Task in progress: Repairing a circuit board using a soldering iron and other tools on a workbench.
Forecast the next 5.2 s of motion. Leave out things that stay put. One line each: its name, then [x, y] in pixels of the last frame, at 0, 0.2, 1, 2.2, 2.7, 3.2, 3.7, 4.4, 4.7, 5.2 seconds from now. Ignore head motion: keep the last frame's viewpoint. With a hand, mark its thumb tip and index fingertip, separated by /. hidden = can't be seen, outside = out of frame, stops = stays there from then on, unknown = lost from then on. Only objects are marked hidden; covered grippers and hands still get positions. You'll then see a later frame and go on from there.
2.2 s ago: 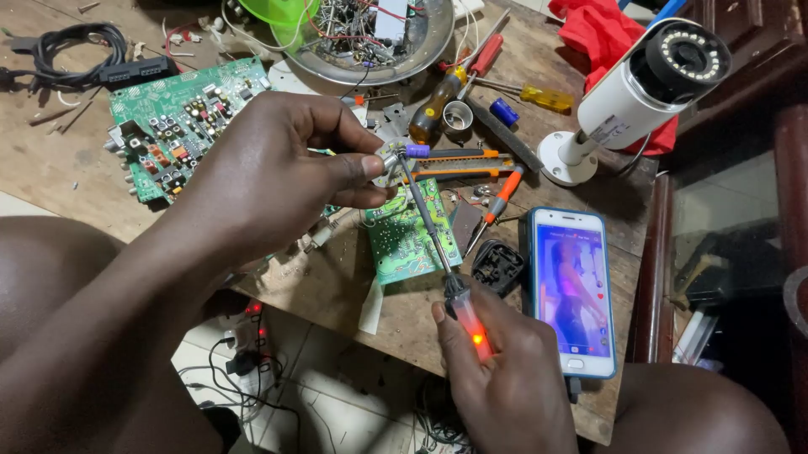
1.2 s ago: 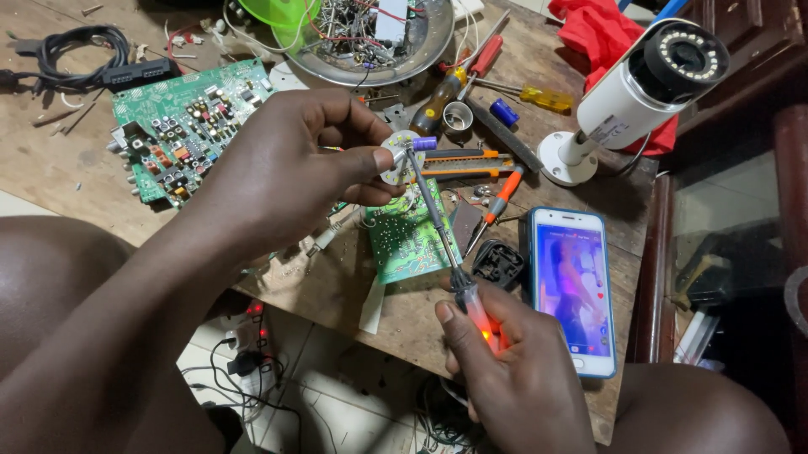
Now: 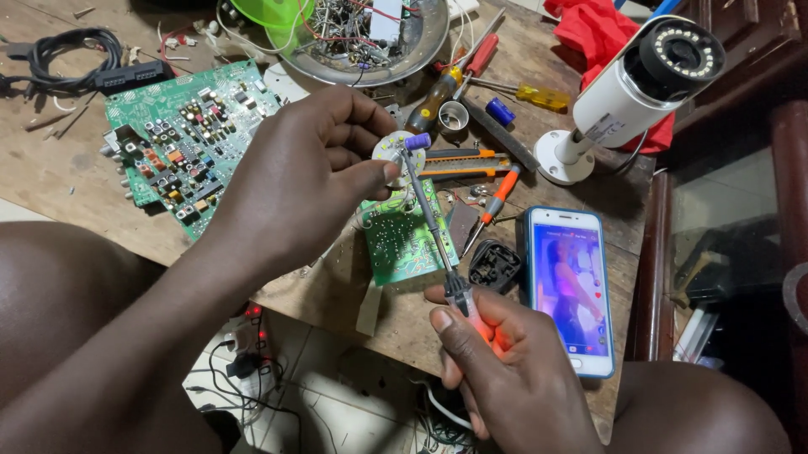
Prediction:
small purple capacitor: [418, 141] [421, 146] [424, 148] [426, 155] [428, 155] [431, 156] [427, 160] [427, 162] [431, 157] [440, 150]
round white LED board with wires: [398, 159] [400, 157] [398, 159] [399, 162] [401, 162] [404, 162] [401, 164] [404, 164] [407, 161] [415, 155]
left hand: [386, 177]/[388, 146] [383, 168]/[392, 138] [387, 169]/[396, 133] [377, 168]/[397, 130] [380, 170]/[404, 133] [384, 165]/[402, 136] [384, 166]/[406, 134] [390, 159]/[398, 142] [393, 156]/[400, 141] [403, 151]/[405, 138]
right hand: [445, 319]/[426, 309] [444, 320]/[425, 310] [441, 319]/[426, 313] [444, 323]/[420, 315] [443, 324]/[423, 320] [440, 328]/[428, 317] [440, 325]/[428, 324] [444, 326]/[428, 325] [444, 325]/[428, 319] [447, 321]/[423, 313]

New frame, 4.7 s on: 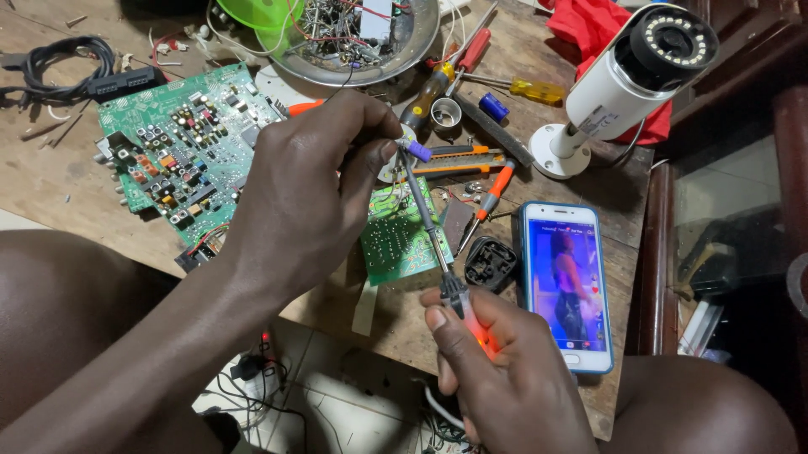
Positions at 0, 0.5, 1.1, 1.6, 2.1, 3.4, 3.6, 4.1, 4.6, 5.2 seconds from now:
soldering iron with glowing clear handle: [452, 286] [454, 287] [457, 285] [452, 287] [457, 287] [573, 249] [579, 250] [586, 253] [593, 255] [599, 255]
small purple capacitor: [419, 151] [427, 144] [425, 135] [413, 119] [395, 109] [495, 261] [497, 262] [496, 266] [498, 264] [507, 262]
round white LED board with wires: [395, 156] [404, 150] [406, 150] [398, 148] [438, 273] stops
left hand: [382, 152]/[388, 136] [391, 147]/[391, 133] [387, 138]/[394, 119] [377, 123]/[380, 107] [359, 113]/[365, 104] [470, 232]/[475, 246] [473, 235]/[474, 246] [472, 238]/[475, 250] [472, 242]/[474, 248] [463, 222]/[457, 255]
right hand: [440, 320]/[424, 315] [442, 316]/[419, 309] [444, 319]/[424, 307] [443, 317]/[414, 313] [455, 315]/[418, 316] [515, 286]/[519, 261] [513, 286]/[519, 263] [515, 291]/[531, 266] [516, 291]/[533, 266] [523, 286]/[539, 267]

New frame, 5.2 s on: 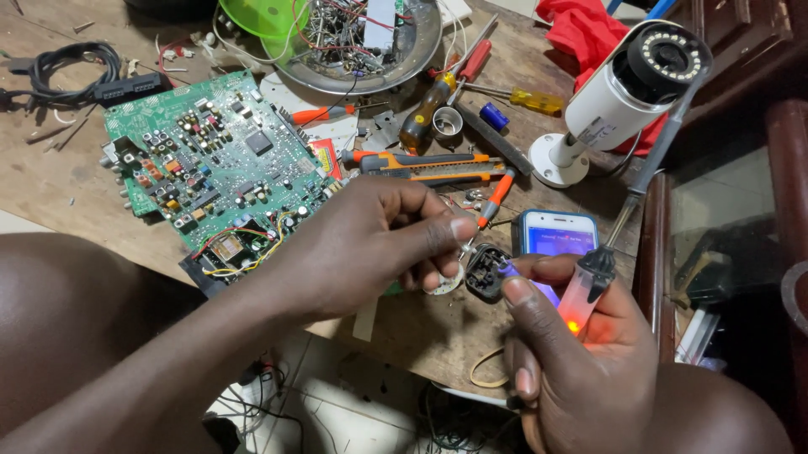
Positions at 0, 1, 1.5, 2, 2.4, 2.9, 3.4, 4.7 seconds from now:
soldering iron with glowing clear handle: [598, 264] [594, 256] [585, 259] [583, 261] [576, 263] [568, 261] [568, 259] [542, 260]
small purple capacitor: [508, 269] [511, 264] [501, 268] [499, 270] [496, 271] [493, 269] [492, 269] [477, 270]
round white LED board with wires: [444, 279] [444, 279] [413, 266] hidden hidden hidden hidden hidden
small green and brown circuit board: [396, 285] [396, 285] [409, 226] [407, 214] [415, 233] [425, 256] [427, 272] [412, 273]
left hand: [465, 229]/[459, 261] [414, 221]/[394, 189] [387, 217]/[371, 224] [397, 219]/[406, 179] [399, 247]/[413, 218] [383, 258]/[424, 240] [421, 298]/[435, 248] [445, 284]/[461, 263]
right hand: [524, 293]/[540, 274] [526, 289]/[536, 268] [514, 291]/[521, 272] [511, 296]/[526, 273] [504, 296]/[515, 274] [500, 291]/[510, 272] [501, 291]/[509, 272] [481, 295]/[494, 267]

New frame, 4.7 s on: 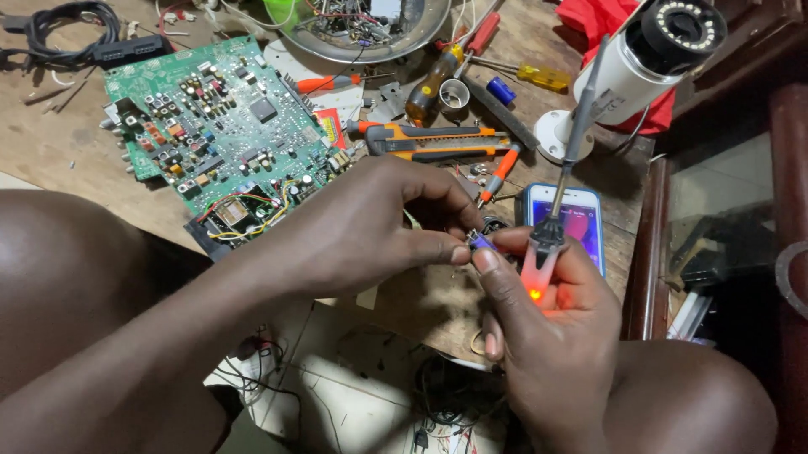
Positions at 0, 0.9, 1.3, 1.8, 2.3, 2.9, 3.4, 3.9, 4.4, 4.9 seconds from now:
soldering iron with glowing clear handle: [548, 235] [750, 241] [688, 227] [679, 235] [674, 237] [580, 247] [526, 242] [536, 241] [529, 243] [513, 244]
small purple capacitor: [482, 243] [457, 210] [450, 187] [449, 185] [446, 188] [447, 269] [469, 266] [480, 265] [476, 267] [466, 268]
left hand: [451, 255]/[467, 236] [455, 194]/[459, 202] [455, 207]/[445, 197] [447, 206]/[447, 181] [439, 204]/[448, 197] [436, 279]/[439, 263] [402, 250]/[397, 216] [370, 234]/[378, 190] [370, 247]/[386, 232] [357, 187]/[378, 208]
right hand: [486, 268]/[500, 242] [715, 243]/[686, 243] [640, 248]/[638, 256] [636, 252]/[634, 266] [631, 253]/[631, 263] [512, 291]/[518, 260] [482, 285]/[480, 268] [488, 286]/[484, 271] [483, 288]/[480, 273] [469, 290]/[468, 275]

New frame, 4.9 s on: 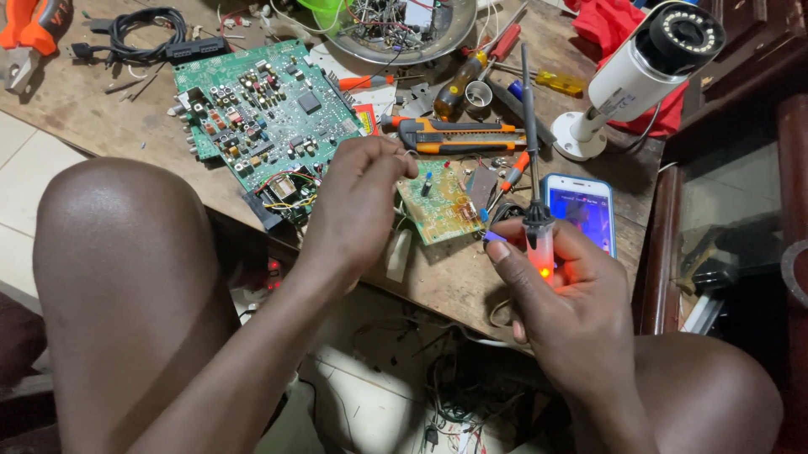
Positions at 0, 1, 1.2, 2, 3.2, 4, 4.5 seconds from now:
soldering iron with glowing clear handle: [538, 216] [530, 204] [529, 202] [540, 199] [573, 201] [554, 203] [557, 207]
small purple capacitor: [494, 237] [481, 220] [480, 216] [490, 215] [515, 213] [497, 218] [502, 219]
small green and brown circuit board: [441, 202] [447, 215] [456, 208] [467, 202] [473, 215] [475, 226] [455, 234]
left hand: [396, 164]/[412, 185] [369, 141]/[379, 143] [405, 168]/[370, 169] [439, 208]/[450, 203] [439, 192]/[456, 186] [456, 224]/[465, 194] [444, 211]/[453, 199]
right hand: [497, 256]/[495, 245] [485, 233]/[479, 221] [482, 230]/[475, 217] [490, 228]/[484, 210] [520, 227]/[521, 212] [503, 235]/[508, 219] [507, 235]/[510, 212]

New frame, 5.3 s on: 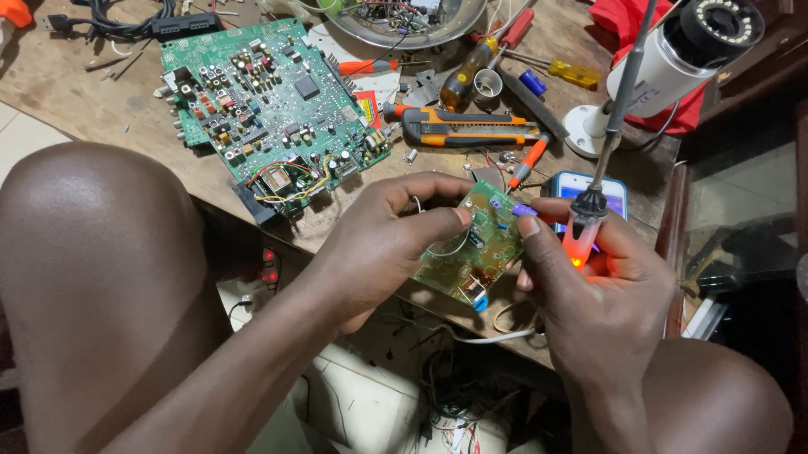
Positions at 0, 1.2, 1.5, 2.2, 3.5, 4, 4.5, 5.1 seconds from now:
soldering iron with glowing clear handle: [590, 204] [603, 203] [591, 201] [568, 206] [685, 219] [690, 229] [729, 221] [691, 225]
small purple capacitor: [524, 211] [537, 210] [529, 207] hidden [499, 241] stops
small green and brown circuit board: [475, 245] [456, 233] [456, 237] [447, 232] [429, 158] [436, 161] [438, 169] [440, 169]
left hand: [458, 222]/[481, 201] [436, 204]/[452, 182] [435, 205]/[451, 188] [429, 199]/[444, 172] [397, 162]/[412, 147] [407, 165]/[420, 144] [420, 173]/[427, 147] [425, 173]/[433, 154]
right hand: [528, 227]/[535, 208] [543, 221]/[550, 207] [535, 221]/[541, 213] [518, 229]/[519, 211] [626, 234]/[634, 234] [649, 253]/[667, 266] [675, 237]/[686, 255] [643, 244]/[650, 258]

